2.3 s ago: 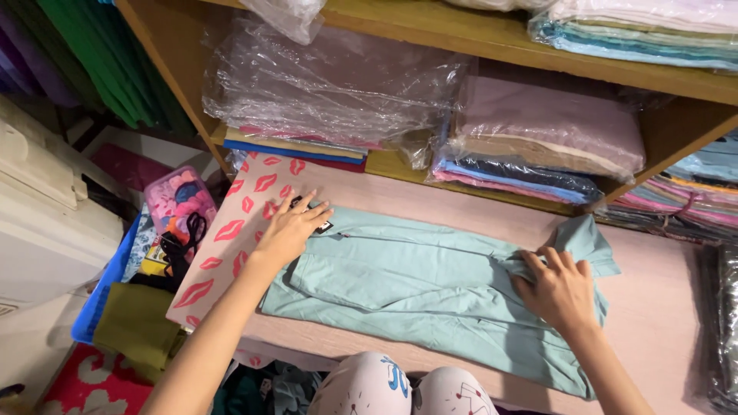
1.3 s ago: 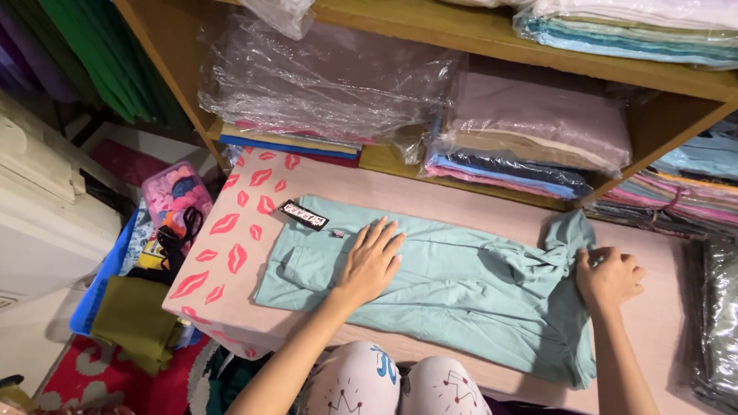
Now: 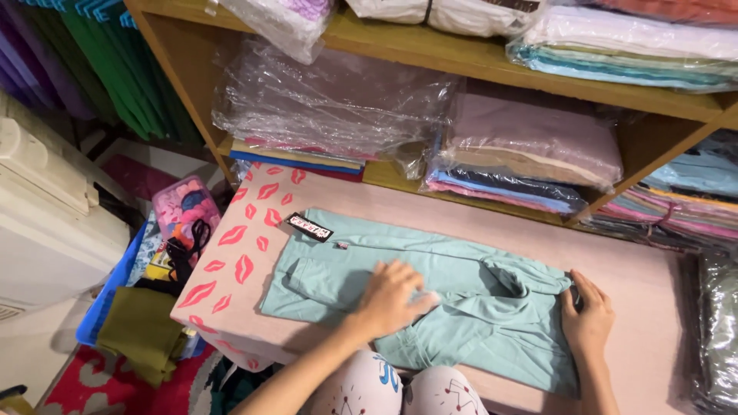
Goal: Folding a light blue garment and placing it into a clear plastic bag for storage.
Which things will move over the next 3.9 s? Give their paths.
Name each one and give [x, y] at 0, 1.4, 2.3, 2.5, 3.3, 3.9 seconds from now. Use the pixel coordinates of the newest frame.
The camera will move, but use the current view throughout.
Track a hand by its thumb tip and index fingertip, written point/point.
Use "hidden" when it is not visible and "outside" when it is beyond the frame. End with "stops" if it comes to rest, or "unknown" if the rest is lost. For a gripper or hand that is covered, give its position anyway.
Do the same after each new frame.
left hand: [437, 297]/[420, 292] outside/[494, 408] [346, 238]/[344, 223] [335, 251]/[336, 229] [326, 235]/[319, 215] [363, 235]/[357, 212]
right hand: [565, 291]/[572, 273] [567, 294]/[568, 273] [565, 291]/[560, 277] [566, 294]/[559, 279] [563, 284]/[569, 272] [566, 270]/[574, 274]

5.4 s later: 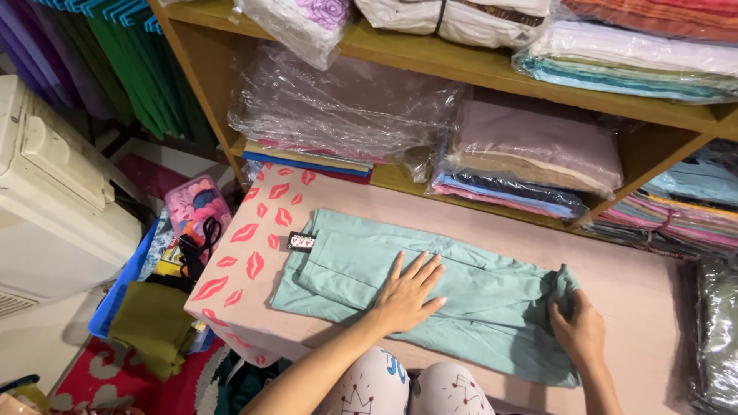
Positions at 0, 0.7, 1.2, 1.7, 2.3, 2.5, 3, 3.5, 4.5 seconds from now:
light blue long-sleeved shirt: [432, 294] [371, 270] [379, 271] [371, 268] [362, 266] [364, 269] [370, 271] [371, 271] [357, 265]
left hand: [443, 299]/[442, 263] [386, 206]/[390, 190] [349, 228]/[355, 217] [328, 216]/[336, 220] [316, 197]/[321, 193] [339, 196]/[333, 195] [340, 205]/[335, 208] [335, 202]/[329, 203] [416, 291]/[405, 271]
right hand: [553, 306]/[566, 305] [399, 220]/[406, 215] [328, 229]/[336, 225] [330, 228]/[342, 203] [349, 224]/[361, 196] [400, 229]/[405, 209] [425, 226]/[429, 227] [432, 233]/[437, 232] [412, 316]/[409, 285]

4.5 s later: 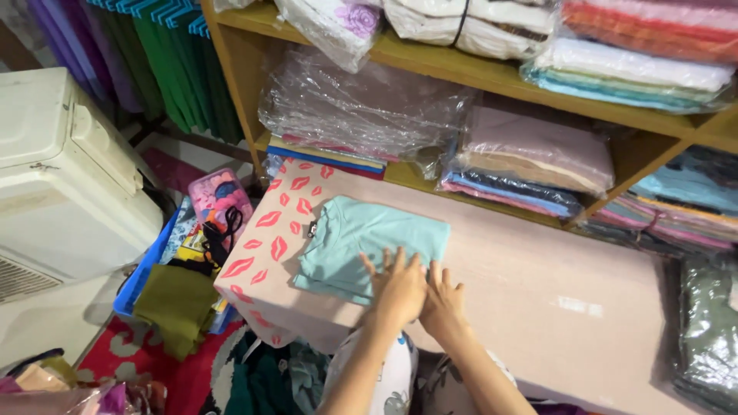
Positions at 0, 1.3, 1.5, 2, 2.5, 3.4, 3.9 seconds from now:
left hand: [428, 272]/[417, 255] [446, 327]/[439, 291] [451, 339]/[441, 309] [327, 266]/[306, 264] [327, 269]/[311, 276] [310, 278]/[306, 282] [310, 275]/[302, 280]
right hand: [420, 300]/[419, 272] [438, 235]/[441, 220] [429, 231]/[435, 219] [394, 236]/[398, 216] [362, 223]/[352, 199] [343, 206]/[338, 195] [349, 205]/[344, 203]

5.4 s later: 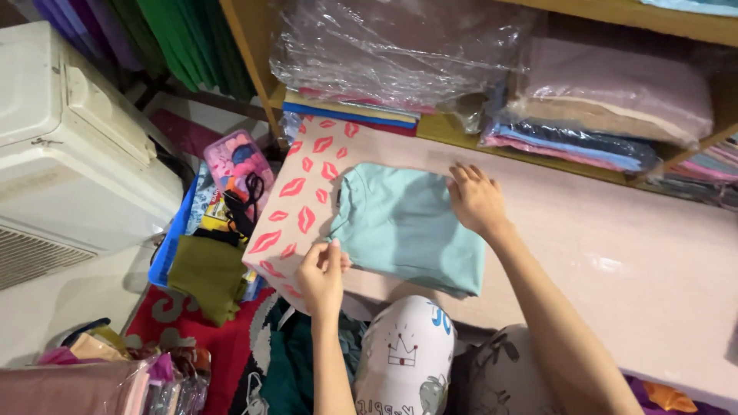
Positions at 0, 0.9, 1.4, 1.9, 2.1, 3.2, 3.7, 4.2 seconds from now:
light blue long-sleeved shirt: [408, 227] [411, 225] [412, 225] [417, 227] [418, 226] [361, 223] [339, 247] [361, 233]
left hand: [338, 244]/[340, 247] [399, 173]/[393, 159] [362, 196]/[339, 200] [355, 220]/[340, 235] [364, 216]/[359, 224] [326, 208]/[311, 183] [290, 218]/[276, 209] [348, 164]/[334, 156]
right hand: [449, 183]/[450, 169] [446, 288]/[449, 264] [401, 273]/[400, 245] [362, 289]/[362, 218] [357, 270]/[370, 208] [428, 205]/[410, 194] [426, 242]/[411, 232] [413, 195]/[413, 184]

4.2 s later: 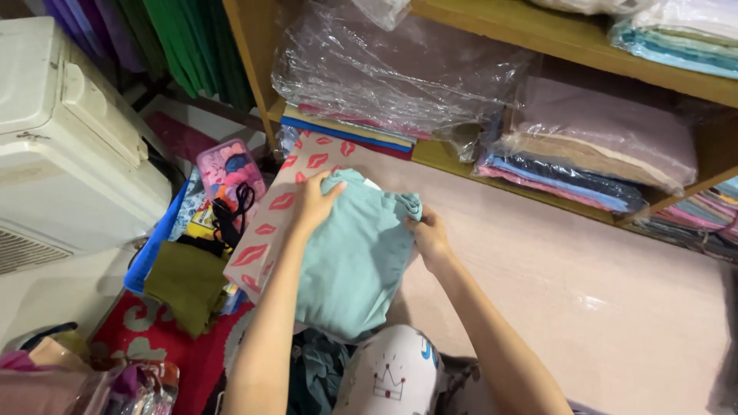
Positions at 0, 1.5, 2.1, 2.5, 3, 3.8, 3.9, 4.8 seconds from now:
left hand: [344, 184]/[331, 174] [386, 228]/[354, 199] [385, 226]/[357, 197] [352, 206]/[356, 191] [338, 184]/[341, 180] [377, 327]/[382, 320] [375, 333]/[376, 323] [378, 324]/[388, 316]
right hand: [407, 219]/[408, 208] [377, 182]/[380, 179] [379, 206]/[385, 198] [390, 202]/[393, 196] [410, 208]/[409, 205] [379, 246]/[380, 221] [375, 255]/[374, 224] [375, 255]/[375, 225]

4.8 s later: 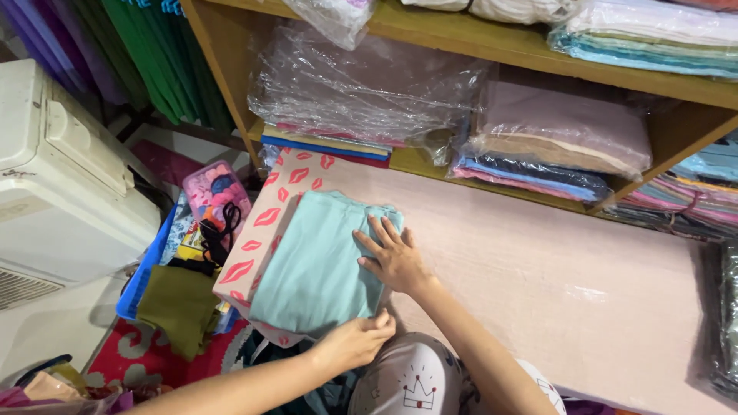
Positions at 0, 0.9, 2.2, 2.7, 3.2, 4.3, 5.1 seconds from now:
clear plastic bag: hidden hidden [436, 107] [514, 180] [502, 220] [571, 176] [564, 217]
left hand: [366, 329]/[376, 321] [373, 345]/[386, 347] [435, 221]/[445, 221] [422, 217]/[405, 212] [429, 239]/[422, 208] [463, 225]/[437, 204] [542, 309]/[540, 296]
right hand: [360, 263]/[358, 233] [360, 262]/[356, 234] [489, 118]/[494, 105] [641, 183]/[655, 167] [624, 205]/[622, 201] [615, 251]/[617, 247] [557, 294]/[544, 296]

